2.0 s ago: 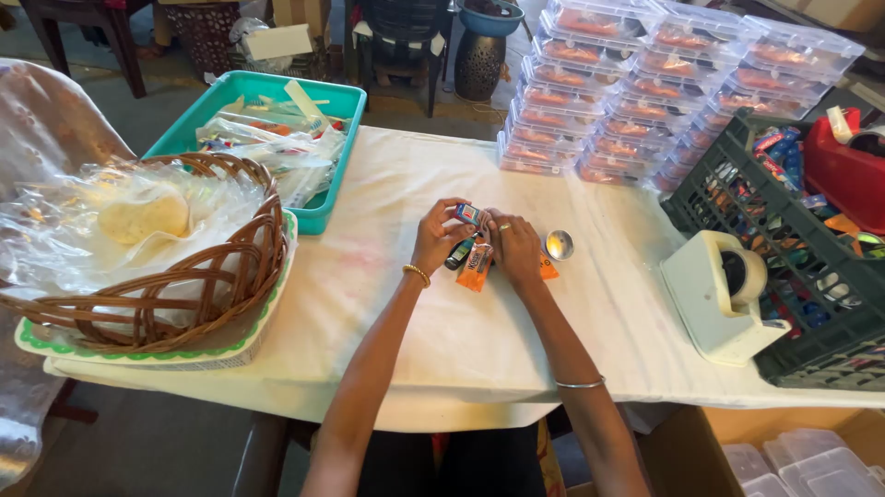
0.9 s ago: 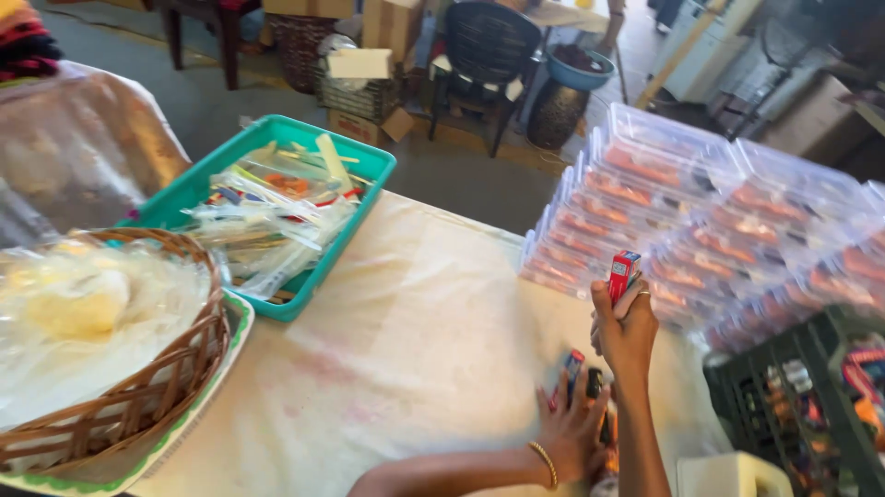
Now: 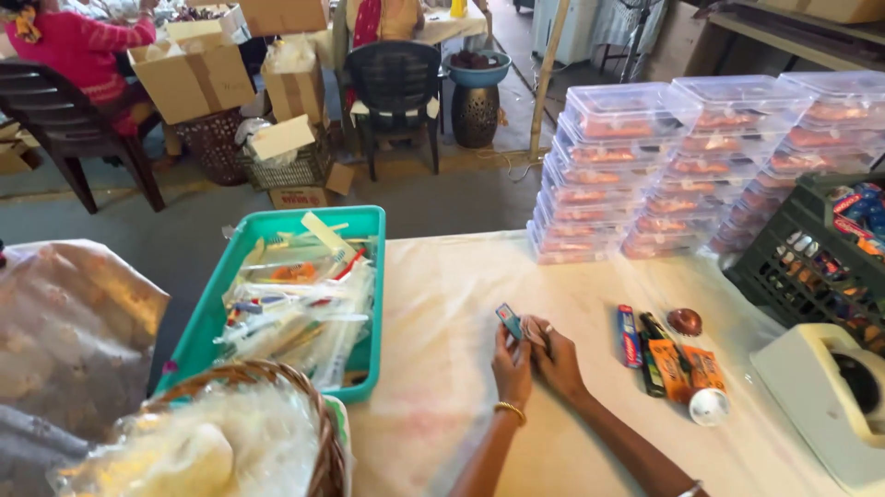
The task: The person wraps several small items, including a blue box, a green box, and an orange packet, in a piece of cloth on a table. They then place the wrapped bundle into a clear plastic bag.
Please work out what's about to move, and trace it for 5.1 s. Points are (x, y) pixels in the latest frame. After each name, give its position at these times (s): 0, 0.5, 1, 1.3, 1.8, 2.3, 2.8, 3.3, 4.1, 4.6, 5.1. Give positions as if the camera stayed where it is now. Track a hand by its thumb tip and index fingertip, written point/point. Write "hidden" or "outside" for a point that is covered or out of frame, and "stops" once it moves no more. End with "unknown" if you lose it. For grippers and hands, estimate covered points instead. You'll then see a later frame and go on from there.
blue and red toothpaste box: (509, 322) (499, 337) (518, 359) (503, 397) (524, 395) (501, 370) (498, 374) (493, 374) (491, 383) (488, 374) (523, 389)
small pinkish-brown cloth: (534, 329) (504, 368) (554, 373) (511, 390) (541, 376) (533, 387) (526, 381) (522, 394) (506, 400) (512, 402) (555, 383)
left hand: (526, 337)/(507, 318) (504, 348)/(520, 341) (504, 348)/(519, 345) (499, 367)/(515, 373) (536, 399)/(522, 370) (506, 379)/(502, 360) (501, 372)/(499, 358) (469, 360)/(480, 362) (485, 370)/(487, 370) (478, 363)/(477, 360) (503, 390)/(509, 373)
right hand: (530, 334)/(527, 319) (509, 387)/(502, 357) (563, 371)/(565, 341) (518, 403)/(510, 372) (555, 359)/(542, 380) (522, 395)/(533, 374) (520, 391)/(528, 370) (517, 405)/(522, 380) (511, 405)/(511, 385) (511, 402)/(516, 375) (571, 366)/(551, 364)

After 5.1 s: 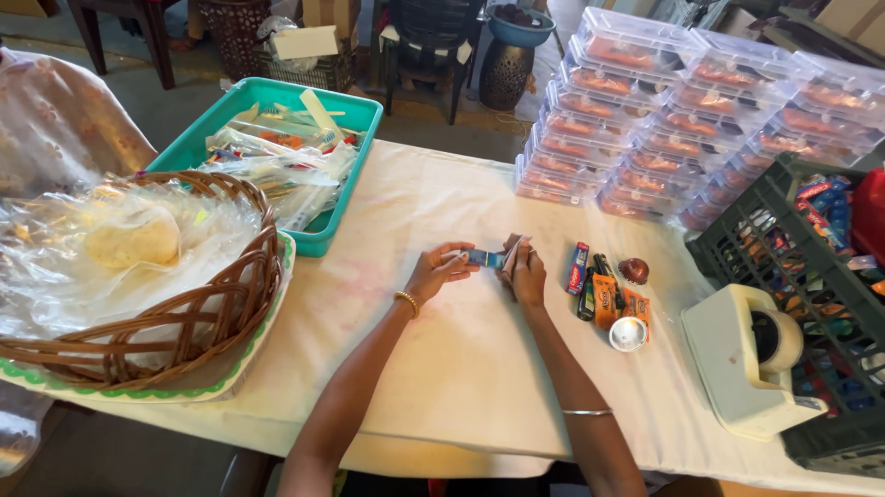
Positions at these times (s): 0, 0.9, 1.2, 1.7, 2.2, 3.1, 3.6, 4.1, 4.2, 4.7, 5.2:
blue and red toothpaste box: (483, 258) (463, 249) (444, 251) (456, 246) (443, 235) (461, 228) (472, 268) (466, 264) (478, 266) (458, 226) (483, 278)
small pinkish-brown cloth: (512, 255) (485, 261) (471, 271) (480, 261) (487, 260) (454, 242) (490, 227) (493, 219) (509, 220) (457, 230) (505, 254)
left hand: (465, 255)/(471, 246) (442, 232)/(451, 227) (429, 231)/(440, 230) (428, 224)/(444, 216) (437, 227)/(435, 222) (456, 253)/(457, 234) (473, 252)/(484, 242) (463, 252)/(472, 237) (473, 255)/(485, 244) (445, 250)/(450, 232) (485, 296)/(500, 258)
right hand: (526, 236)/(510, 241) (483, 248)/(484, 247) (468, 261)/(476, 250) (484, 243)/(483, 249) (491, 246)/(493, 248) (464, 261)/(465, 230) (482, 245)/(479, 217) (473, 250)/(477, 218) (494, 242)/(500, 213) (450, 267)/(443, 238) (509, 241)/(504, 245)

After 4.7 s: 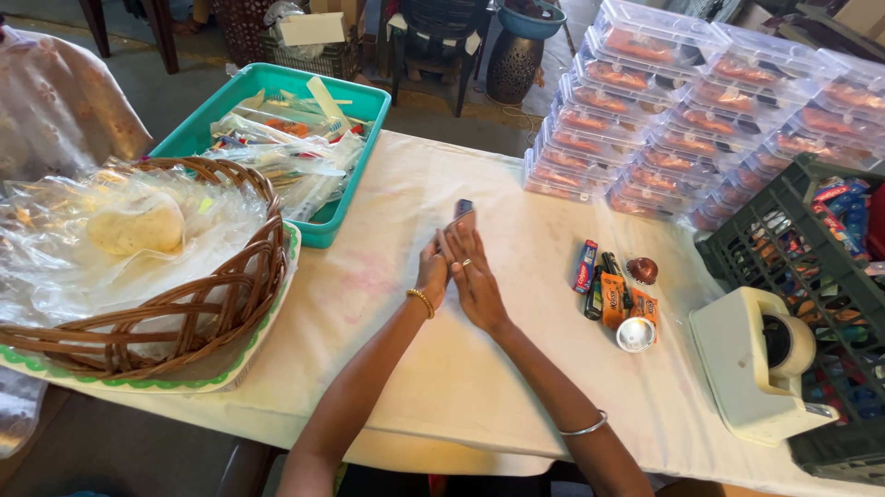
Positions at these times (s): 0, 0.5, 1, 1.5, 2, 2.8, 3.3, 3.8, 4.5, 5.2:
blue and red toothpaste box: (463, 221) (487, 274) (487, 256) (497, 240) (471, 214) (481, 263) (477, 260) (471, 230) (473, 261) (486, 277)
small pinkish-brown cloth: (463, 225) (511, 250) (513, 252) (538, 225) (477, 226) (510, 253) (506, 252) (502, 260) (498, 214) (494, 258)
left hand: (449, 245)/(455, 227) (489, 292)/(505, 254) (486, 254)/(486, 248) (492, 256)/(489, 233) (462, 242)/(467, 220) (487, 276)/(495, 254) (482, 252)/(482, 253) (488, 252)/(458, 223) (470, 231)/(484, 240) (493, 274)/(483, 264)
right hand: (455, 262)/(449, 232) (516, 238)/(510, 241) (520, 238)/(515, 246) (535, 232)/(532, 229) (462, 262)/(463, 228) (508, 248)/(507, 231) (505, 247)/(503, 250) (504, 236)/(510, 238) (479, 256)/(475, 224) (487, 259)/(489, 260)

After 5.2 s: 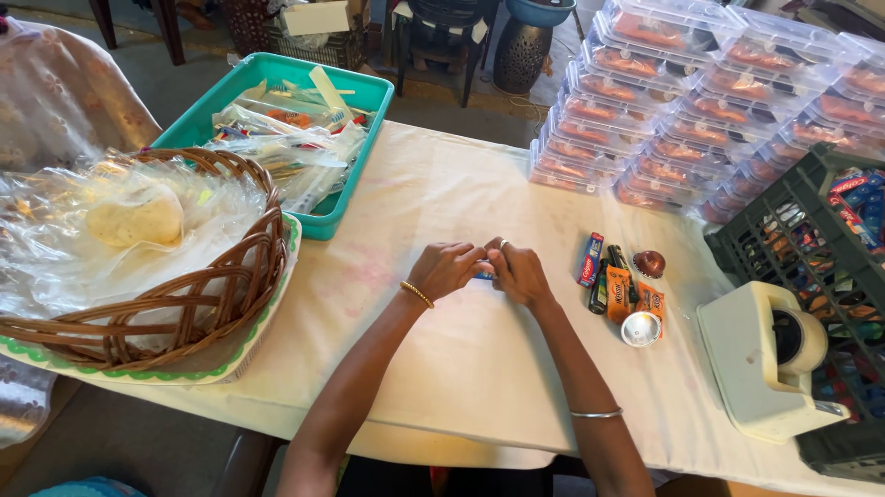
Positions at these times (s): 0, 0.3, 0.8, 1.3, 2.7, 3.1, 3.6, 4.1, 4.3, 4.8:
blue and red toothpaste box: (484, 271) (497, 257) (499, 253) (497, 250) (459, 243) (462, 232) (453, 223) (464, 269) (466, 258) (484, 232)
small pinkish-brown cloth: (492, 251) (522, 250) (520, 248) (476, 243) (470, 242) (485, 250) (496, 235) (481, 249) (483, 253) (515, 253)
left hand: (491, 267)/(481, 257) (495, 276)/(490, 247) (487, 263)/(492, 242) (468, 263)/(470, 248) (462, 244)/(464, 232) (445, 226)/(445, 207) (454, 223)/(460, 218) (479, 260)/(482, 261) (478, 264)/(481, 257) (465, 244)/(472, 232)
right hand: (485, 252)/(488, 253) (530, 218)/(510, 243) (525, 224)/(522, 230) (476, 249)/(485, 221) (481, 259)/(474, 233) (485, 249)/(490, 240) (496, 236)/(499, 231) (477, 259)/(481, 232) (487, 253)/(496, 236) (527, 228)/(530, 250)

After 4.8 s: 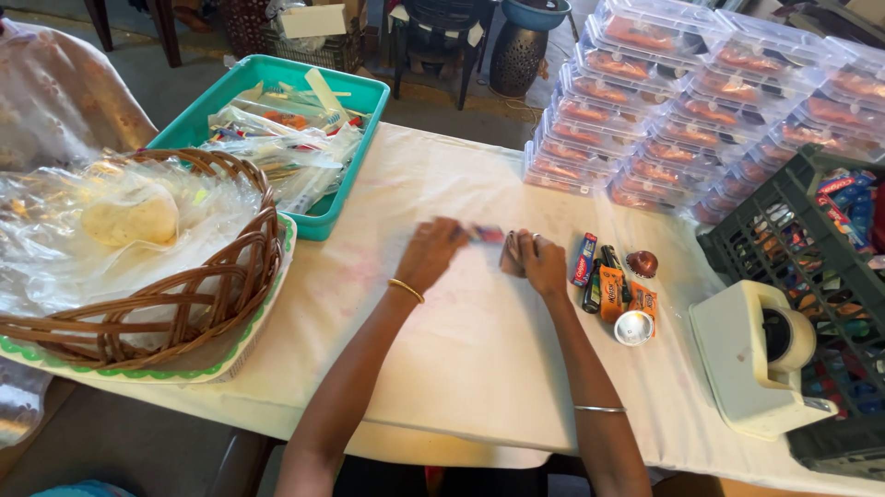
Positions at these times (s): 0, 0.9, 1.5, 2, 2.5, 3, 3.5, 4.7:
blue and red toothpaste box: (480, 233) (376, 212) (367, 224) stops
small dark green bottle: (610, 257) (609, 255) (603, 214) (470, 255) (480, 258) (481, 258) (481, 280) (458, 237)
small pinkish-brown cloth: (510, 255) (570, 243) (614, 234) (504, 243) (495, 270) (504, 253) (496, 263) (459, 234)
left hand: (461, 245)/(468, 234) (397, 230)/(389, 209) (417, 231)/(416, 213) (458, 247)/(458, 243) (474, 257)/(479, 245) (478, 265)/(482, 244) (484, 273)/(476, 277) (415, 221)/(459, 224)
right hand: (522, 230)/(525, 253) (602, 258)/(633, 258) (606, 239)/(617, 219) (492, 249)/(496, 224) (497, 243)/(495, 253) (496, 244)/(504, 252) (493, 253)/(506, 247) (445, 268)/(441, 239)

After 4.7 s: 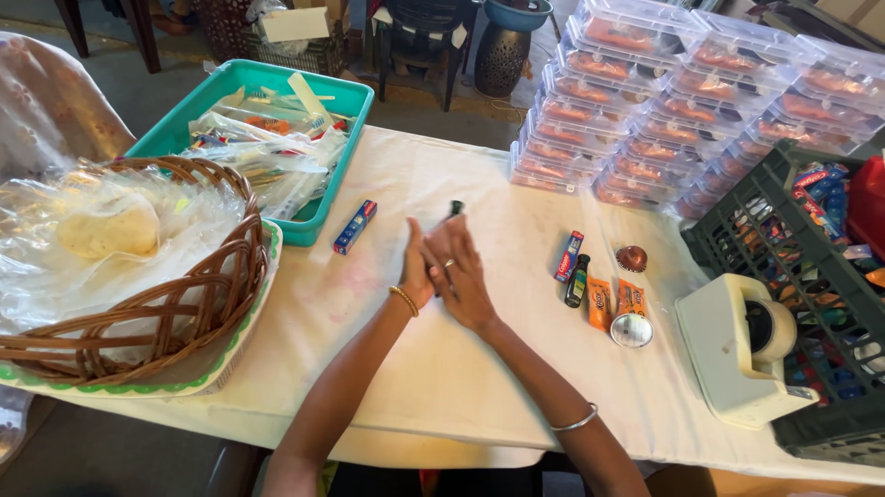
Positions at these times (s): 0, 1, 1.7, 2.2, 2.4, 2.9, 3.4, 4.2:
small dark green bottle: (447, 237) (485, 268) (469, 254) (477, 264) (462, 249) (478, 258) (482, 247) (506, 269)
small pinkish-brown cloth: (447, 235) (476, 249) (476, 243) (493, 257) (485, 247) (485, 263) (490, 269) (533, 241)
left hand: (403, 224)/(447, 225) (451, 232)/(476, 249) (465, 236)/(474, 244) (486, 265)/(489, 240) (466, 249)/(462, 242) (471, 253)/(472, 241) (466, 248)/(471, 238) (505, 296)/(496, 285)
right hand: (434, 269)/(429, 240) (465, 269)/(466, 244) (477, 256)/(489, 235) (493, 244)/(494, 261) (478, 248)/(492, 247) (491, 245)/(494, 258) (493, 242)/(492, 255) (531, 229)/(522, 228)

